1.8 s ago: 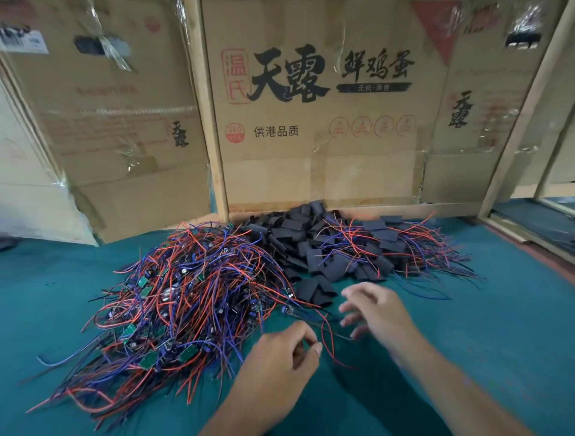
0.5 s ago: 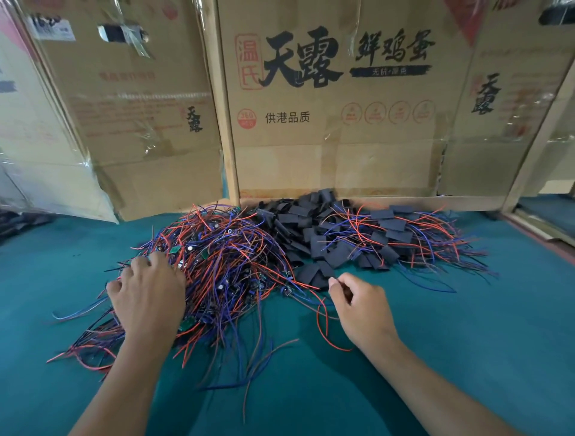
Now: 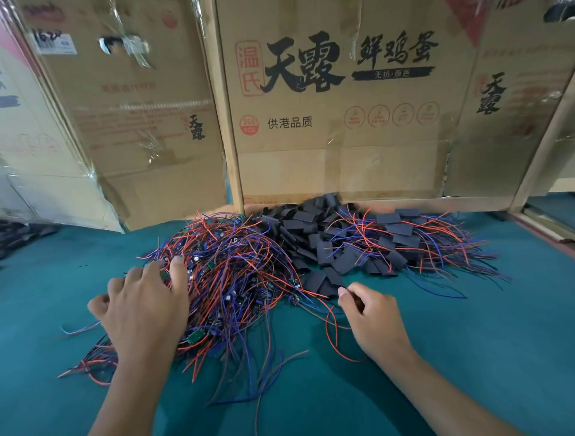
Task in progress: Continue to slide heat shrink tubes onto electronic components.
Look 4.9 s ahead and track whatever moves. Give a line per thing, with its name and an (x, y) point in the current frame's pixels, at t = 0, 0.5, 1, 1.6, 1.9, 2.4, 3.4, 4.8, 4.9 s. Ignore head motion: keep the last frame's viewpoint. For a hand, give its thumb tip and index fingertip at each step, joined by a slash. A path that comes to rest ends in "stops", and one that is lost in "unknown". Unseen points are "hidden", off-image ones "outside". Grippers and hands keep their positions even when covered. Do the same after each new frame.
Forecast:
small circuit board with wires: hidden (308, 305) (334, 298) (339, 299) (339, 309) (324, 291) (324, 317) (333, 394) (333, 396)
black heat shrink tube: (345, 261) (345, 261) (345, 261) (345, 267) (345, 270) (381, 272) (388, 298) (387, 283) (387, 283)
left hand: (170, 263)/(168, 283) (306, 315)/(318, 289) (347, 293)/(346, 302) (351, 301)/(349, 294) (345, 302)/(346, 306) (336, 293)/(337, 286) (329, 290)/(340, 310) (361, 304)/(361, 333) (369, 308)/(360, 335)
right hand: (340, 292)/(352, 314) outside/(547, 168) (377, 208)/(369, 213) (341, 268)/(339, 251) (346, 276)/(344, 258) (381, 263)/(374, 257) (392, 288)/(376, 288) (401, 280)/(382, 268) (402, 280)/(381, 268)

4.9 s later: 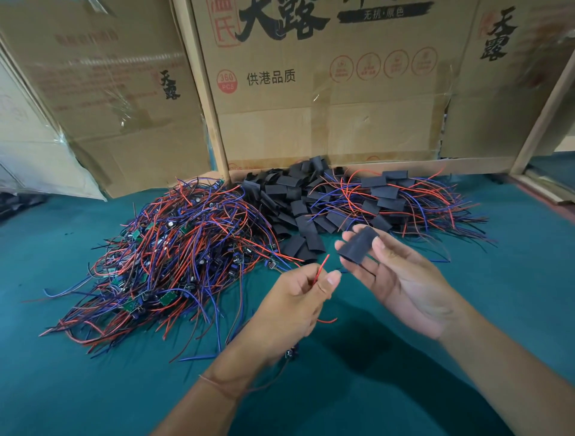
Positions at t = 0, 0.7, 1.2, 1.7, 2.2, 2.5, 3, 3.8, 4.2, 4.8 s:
small circuit board with wires: (290, 353) (292, 354) (291, 350) (286, 356) (286, 344) (297, 338) (315, 287) (316, 282) (325, 290) (319, 282)
black heat shrink tube: (358, 245) (351, 252) (349, 253) (336, 272) (323, 292) (324, 294) (333, 273) (337, 268) (345, 271) (345, 271)
left hand: (334, 269)/(322, 296) (328, 267)/(317, 301) (327, 272)/(316, 301) (319, 290)/(319, 292) (314, 332)/(294, 326) (300, 354)/(287, 342) (311, 293)/(313, 303) (310, 283)/(313, 301) (320, 292)/(319, 311) (314, 283)/(314, 303)
right hand: (371, 242)/(351, 229) (361, 254)/(347, 235) (362, 257)/(347, 236) (349, 267)/(332, 250) (334, 285)/(319, 270) (334, 289)/(319, 272) (348, 272)/(331, 254) (349, 270)/(336, 251) (350, 278)/(330, 263) (346, 284)/(332, 264)

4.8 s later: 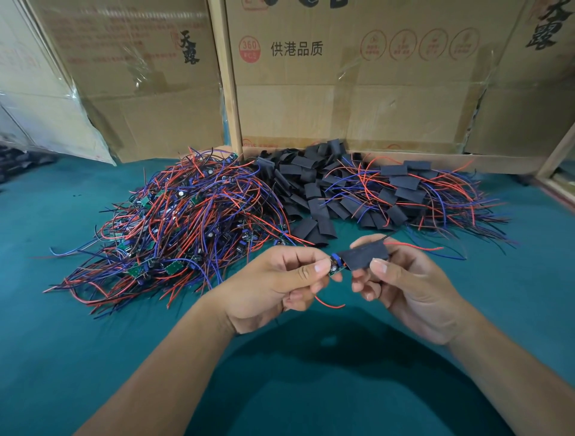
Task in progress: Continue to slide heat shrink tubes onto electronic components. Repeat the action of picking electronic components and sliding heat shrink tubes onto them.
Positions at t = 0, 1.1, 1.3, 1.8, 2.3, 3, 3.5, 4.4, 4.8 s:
small circuit board with wires: (335, 264) (337, 269) (336, 267) (337, 270) (347, 272) (349, 268) (386, 198) hidden hidden
black heat shrink tube: (363, 255) (364, 261) (365, 262) (366, 264) (362, 268) (355, 266) (391, 197) (407, 173) (407, 173)
left hand: (330, 265)/(330, 285) (333, 270)/(333, 288) (331, 267)/(335, 284) (335, 267)/(338, 285) (339, 272)/(333, 290) (336, 270)/(330, 288) (308, 245)/(311, 263) (313, 273)/(304, 274) (340, 299)/(328, 307)
right hand: (366, 268)/(350, 248) (363, 267)/(345, 243) (363, 270)/(348, 240) (361, 271)/(347, 241) (354, 274)/(341, 257) (350, 263)/(335, 266) (384, 193)/(384, 200) (234, 228)/(258, 227) (265, 215)/(284, 228)

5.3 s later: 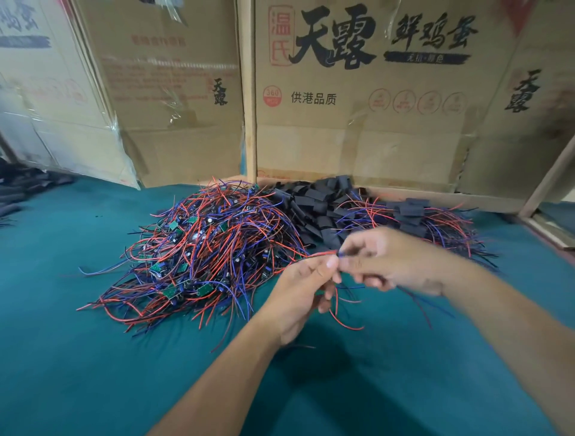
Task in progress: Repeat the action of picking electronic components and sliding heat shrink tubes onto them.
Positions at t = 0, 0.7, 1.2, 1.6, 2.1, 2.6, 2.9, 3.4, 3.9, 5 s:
small circuit board with wires: (340, 256) (303, 249) (306, 257) (331, 268) (332, 265) (306, 245) (301, 261) (295, 326) (333, 297) (310, 290)
black heat shrink tube: hidden (345, 241) (353, 251) (349, 296) (342, 294) (376, 288) (367, 313) (366, 326) (376, 304) (377, 267)
left hand: (339, 258)/(344, 281) (301, 242)/(305, 246) (305, 240)/(315, 250) (331, 250)/(341, 265) (329, 250)/(335, 260) (298, 230)/(308, 238) (296, 248)/(297, 256) (328, 286)/(322, 298) (355, 282)/(351, 300) (336, 267)/(339, 284)
right hand: (335, 263)/(344, 268) (338, 241)/(361, 255) (345, 250)/(356, 253) (346, 278)/(333, 288) (350, 292)/(334, 290) (378, 277)/(353, 277) (364, 304)/(350, 310) (362, 316)/(348, 326) (374, 294)/(356, 295) (385, 273)/(377, 260)

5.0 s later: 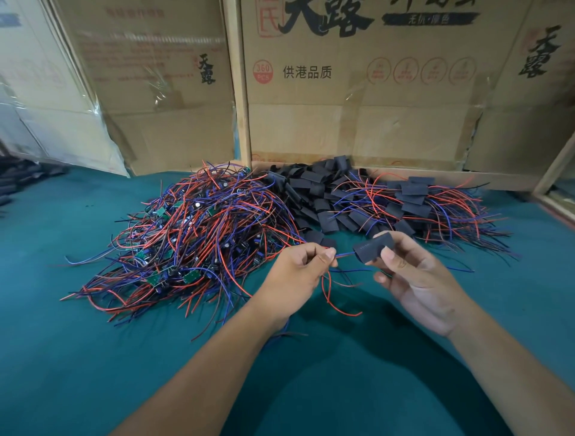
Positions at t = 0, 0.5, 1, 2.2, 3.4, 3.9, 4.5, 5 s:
small circuit board with wires: (301, 274) (300, 276) (277, 310) (347, 274) (343, 263) (342, 263) (347, 267) (346, 271)
black heat shrink tube: (374, 248) (368, 253) (345, 270) (397, 242) (364, 257) (361, 259) (354, 265) (352, 270)
left hand: (330, 249)/(333, 267) (331, 249)/(332, 268) (289, 299)/(280, 287) (345, 275)/(348, 278) (339, 264)/(337, 260) (337, 270)/(333, 260) (338, 271)/(328, 271) (335, 272)/(324, 273)
right hand: (382, 254)/(374, 240) (375, 259)/(371, 244) (349, 277)/(348, 260) (400, 237)/(374, 220) (369, 255)/(349, 259) (359, 262)/(344, 250) (354, 270)/(340, 251) (349, 268)/(337, 263)

